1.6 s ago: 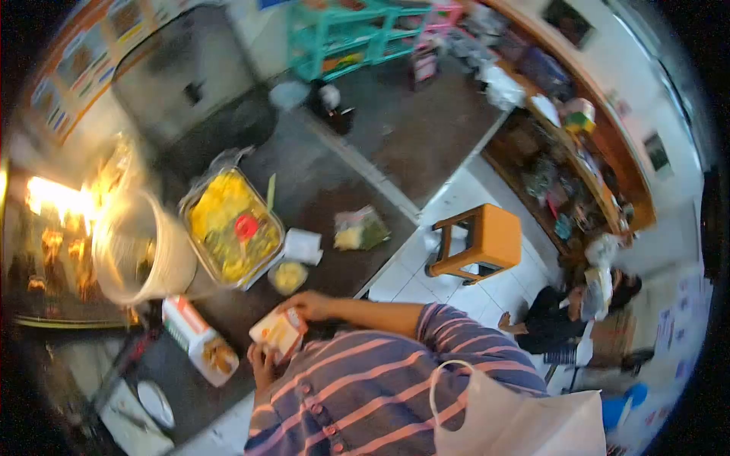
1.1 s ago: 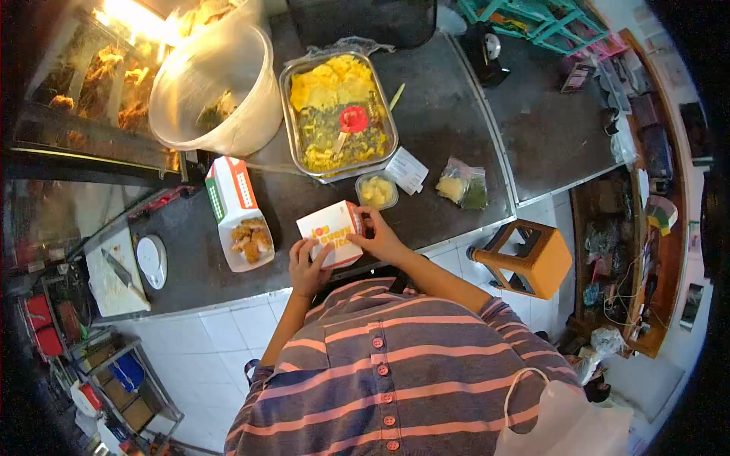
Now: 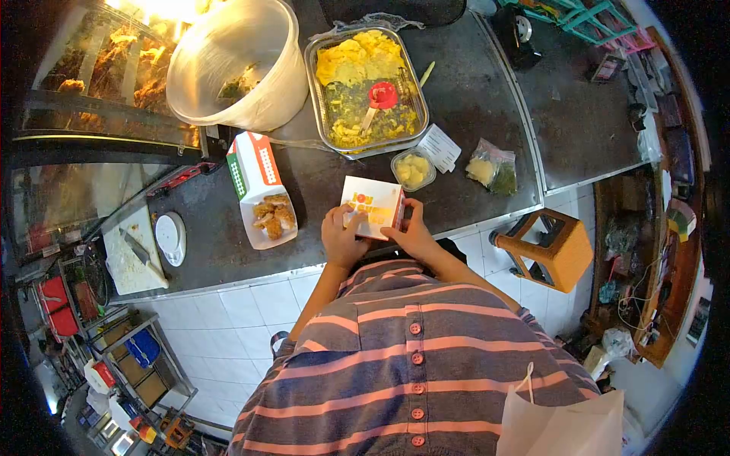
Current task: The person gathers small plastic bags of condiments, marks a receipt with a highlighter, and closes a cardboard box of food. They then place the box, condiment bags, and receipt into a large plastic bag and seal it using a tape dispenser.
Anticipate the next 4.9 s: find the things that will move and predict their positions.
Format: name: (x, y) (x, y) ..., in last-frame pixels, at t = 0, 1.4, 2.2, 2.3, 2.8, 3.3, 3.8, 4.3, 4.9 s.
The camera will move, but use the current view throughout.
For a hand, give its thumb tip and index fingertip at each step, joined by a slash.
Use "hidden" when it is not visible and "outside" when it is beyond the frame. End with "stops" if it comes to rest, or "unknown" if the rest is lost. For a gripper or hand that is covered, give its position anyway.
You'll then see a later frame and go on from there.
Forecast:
white and orange cardboard food box: (372, 209) (360, 214) (452, 88) (470, 88) (530, 150) (510, 126) stops
printed paper receipt: (438, 148) (438, 148) (438, 148) (438, 148) (438, 148) (453, 158) (496, 143) (556, 131) (464, 114)
left hand: (366, 232)/(364, 215) (378, 209)/(361, 200) (460, 76)/(459, 77) (477, 78)/(471, 79) (536, 132)/(532, 142) (467, 141)/(448, 112) (512, 146)/(485, 107) (587, 153)/(593, 98) (486, 131)/(464, 68)
right hand: (383, 231)/(403, 203) (535, 39)/(532, 51) (531, 99)/(534, 105) (520, 111)/(523, 111) (541, 131)/(540, 117) (533, 130)/(535, 119) (538, 142)/(534, 120) (588, 177)/(588, 154) (512, 167)/(530, 104)

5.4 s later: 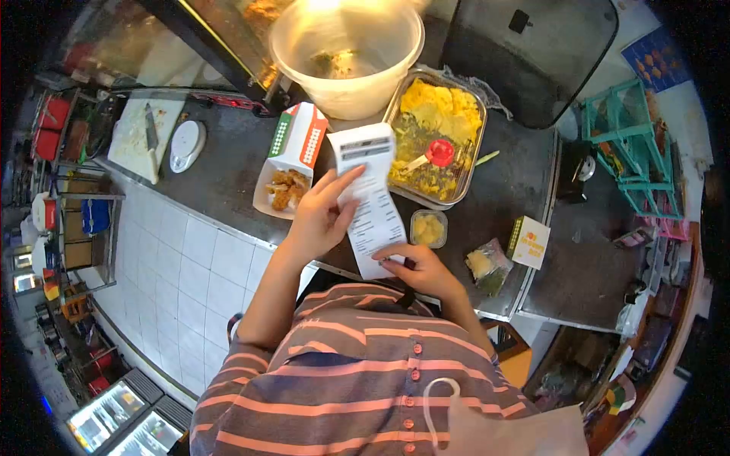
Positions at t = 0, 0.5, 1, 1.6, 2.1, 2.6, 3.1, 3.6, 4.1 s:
white and orange cardboard box of fried chicken: (290, 162) (290, 162) (290, 162) (290, 162) (290, 162) (267, 167) (251, 201) (296, 219) (288, 222)
printed paper receipt: (370, 202) (357, 207) (353, 211) stops
yellow highlighter pen: (487, 157) (487, 157) (504, 192) (366, 214) (363, 215) (364, 221) stops
left hand: (361, 209)/(361, 167) (346, 212)/(343, 185) (346, 237)/(336, 185) (343, 237)/(336, 187) (288, 174)/(282, 158) (255, 189)/(242, 173) (247, 225)/(232, 207) (277, 231)/(266, 214) (279, 233)/(264, 215)
right hand: (388, 270)/(379, 260) (476, 205)/(478, 197) (489, 188)/(492, 186) (356, 213)/(355, 205) (364, 233)/(367, 213) (298, 197)/(311, 174) (290, 188)/(295, 181) (315, 218)/(307, 204) (308, 233)/(297, 212)

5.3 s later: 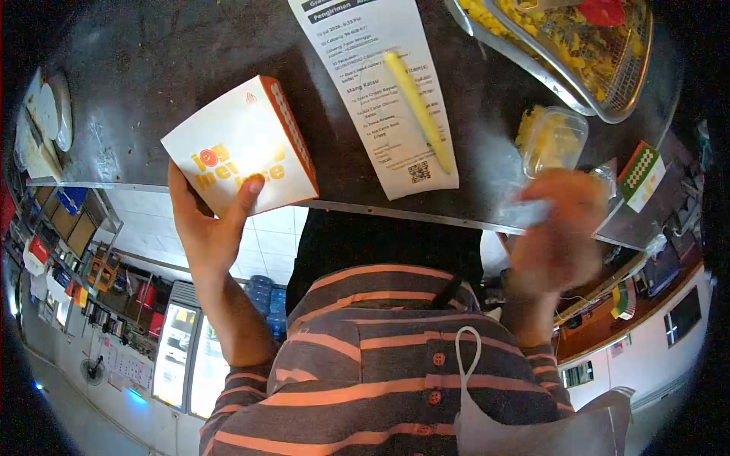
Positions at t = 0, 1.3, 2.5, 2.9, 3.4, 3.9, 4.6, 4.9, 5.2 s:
white and orange cardboard box of fried chicken: (240, 148) (243, 151) (240, 216) (195, 236) (133, 352) (244, 361) (666, 226) stops
small bags of green and yellow condiments: (605, 178) (605, 178) (605, 178) (605, 178) (605, 178) (605, 178) (605, 178) (605, 178) (587, 201)
left hand: (256, 178)/(195, 139) (265, 173)/(193, 154) (247, 269)/(237, 213) (170, 313)/(209, 224) (138, 386)/(168, 302) (202, 367)/(290, 314) (579, 272)/(593, 210) (610, 231)/(624, 202) (609, 201)/(614, 186)
right hand: (520, 218)/(556, 177) (697, 163)/(694, 150) (327, 282)/(341, 250) (318, 313)/(365, 285) (306, 455)/(324, 436) (343, 426)/(384, 425) (656, 249)/(662, 239) (638, 224)/(636, 217) (610, 215)/(614, 211)

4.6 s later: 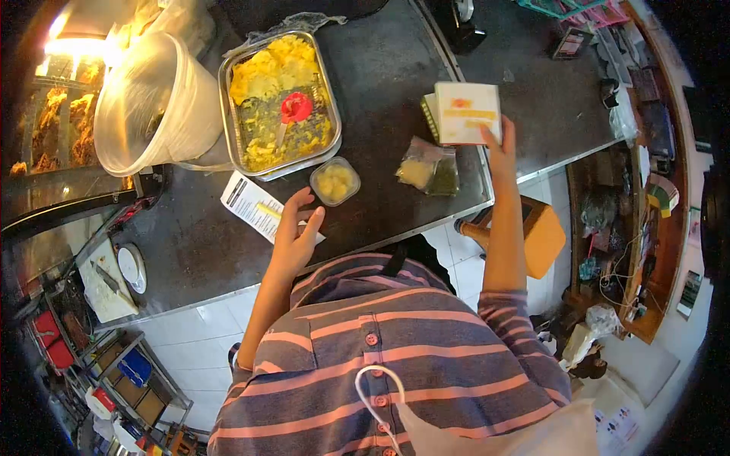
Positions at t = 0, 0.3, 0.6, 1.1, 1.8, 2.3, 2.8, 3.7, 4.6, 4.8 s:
white and orange cardboard food box: (433, 117) (433, 117) (433, 117) (433, 117) (433, 117) (433, 117) (433, 117) (477, 121) (589, 106) (593, 105)
white and orange cardboard box of fried chicken: (468, 113) (473, 112) (473, 112) (473, 112) (473, 112) (473, 112) (473, 112) (493, 112) (598, 104) (601, 101)
printed paper receipt: (260, 210) (260, 210) (260, 210) (260, 210) (260, 210) (260, 210) (267, 215) (474, 94) (592, 93) (596, 92)
yellow highlighter pen: (271, 212) (271, 212) (271, 212) (271, 212) (271, 212) (271, 212) (267, 212) (368, 155) hidden hidden
small bags of green and yellow condiments: (429, 168) (429, 168) (430, 177) (497, 180) (468, 112) (479, 123) (479, 123) (497, 122) (604, 108) (608, 107)
small clear tub of scrambled egg: (334, 181) (334, 181) (334, 181) (334, 181) (340, 183) (486, 95) (469, 91) (484, 99) (599, 96) (604, 95)
left hand: (324, 213)/(310, 190) (404, 176)/(392, 156) (428, 161)/(420, 151) (497, 170)/(496, 163) (364, 183)/(330, 169) (493, 104)/(474, 76) (264, 216)/(244, 228) (471, 108)/(474, 108) (588, 95)/(587, 95) (591, 92)/(591, 93)
right hand: (485, 131)/(495, 118) (488, 139)/(489, 137) (452, 164)/(458, 158) (518, 170)/(518, 163) (494, 88)/(493, 77) (498, 97)/(496, 80) (488, 84)/(479, 79) (503, 95)/(490, 97) (609, 97)/(599, 96) (613, 95)/(604, 96)

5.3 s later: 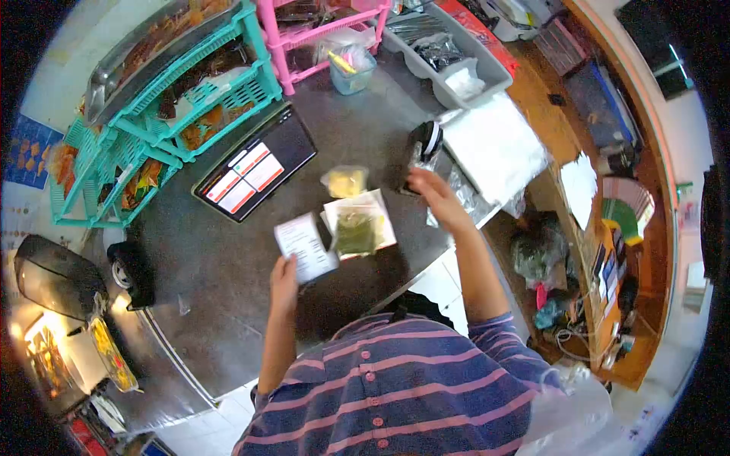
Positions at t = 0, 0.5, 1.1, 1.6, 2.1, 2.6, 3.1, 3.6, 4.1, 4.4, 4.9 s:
printed paper receipt: (305, 246) (313, 276) stops
large clear plastic bag: (494, 146) (494, 146) (528, 152) (459, 200) (450, 258) (401, 276) (415, 276) (505, 262) (463, 242) (491, 252) (483, 261)
left hand: (293, 255)/(298, 253) (286, 274)/(262, 270) (346, 274)/(333, 267) (471, 208)/(452, 184) (479, 322)/(467, 298) (380, 332)/(346, 326) (385, 342)/(341, 337) (516, 317)/(513, 307) (503, 290)/(480, 254) (494, 291)/(490, 275) (487, 284)/(485, 276)
right hand: (421, 179)/(418, 170) (511, 164)/(511, 160) (556, 102)/(555, 105) (493, 234)/(492, 231) (475, 233)/(460, 230) (473, 243)/(469, 237) (496, 244)/(495, 238) (521, 298)/(514, 293) (490, 262)/(490, 257) (499, 259)/(501, 254) (498, 283)/(511, 249)

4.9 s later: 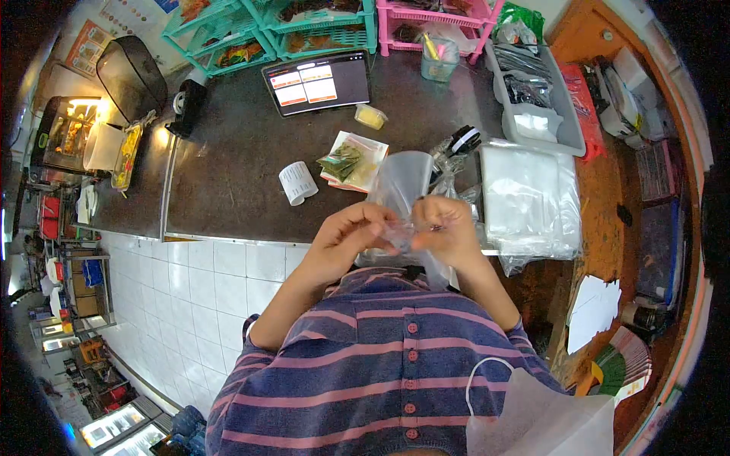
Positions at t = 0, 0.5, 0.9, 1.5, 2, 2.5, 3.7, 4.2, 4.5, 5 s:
large clear plastic bag: (401, 214) (389, 234) (397, 174) (424, 174) (395, 163) (422, 184) (236, 158) (213, 160) (225, 155) (214, 179)
small thin clear plastic glove: (535, 124) (535, 124) (535, 124) (535, 124) (535, 124) (535, 124) (541, 125) (553, 85) (381, 51) (222, 189)
left hand: (380, 224)/(386, 218) (381, 235)/(379, 206) (370, 196)/(375, 178) (349, 198)/(346, 193) (395, 173)/(403, 168) (357, 183)/(365, 154) (202, 172)/(200, 154) (188, 169)/(184, 149) (206, 162)/(205, 139) (181, 186)/(176, 165)
right hand: (400, 245)/(439, 229) (397, 239)/(400, 227) (434, 205)/(441, 189) (509, 167)/(523, 185) (433, 185)/(435, 180) (462, 180)/(475, 176) (560, 111)/(561, 112) (581, 59)/(583, 66) (393, 32)/(382, 42) (234, 202)/(233, 181)

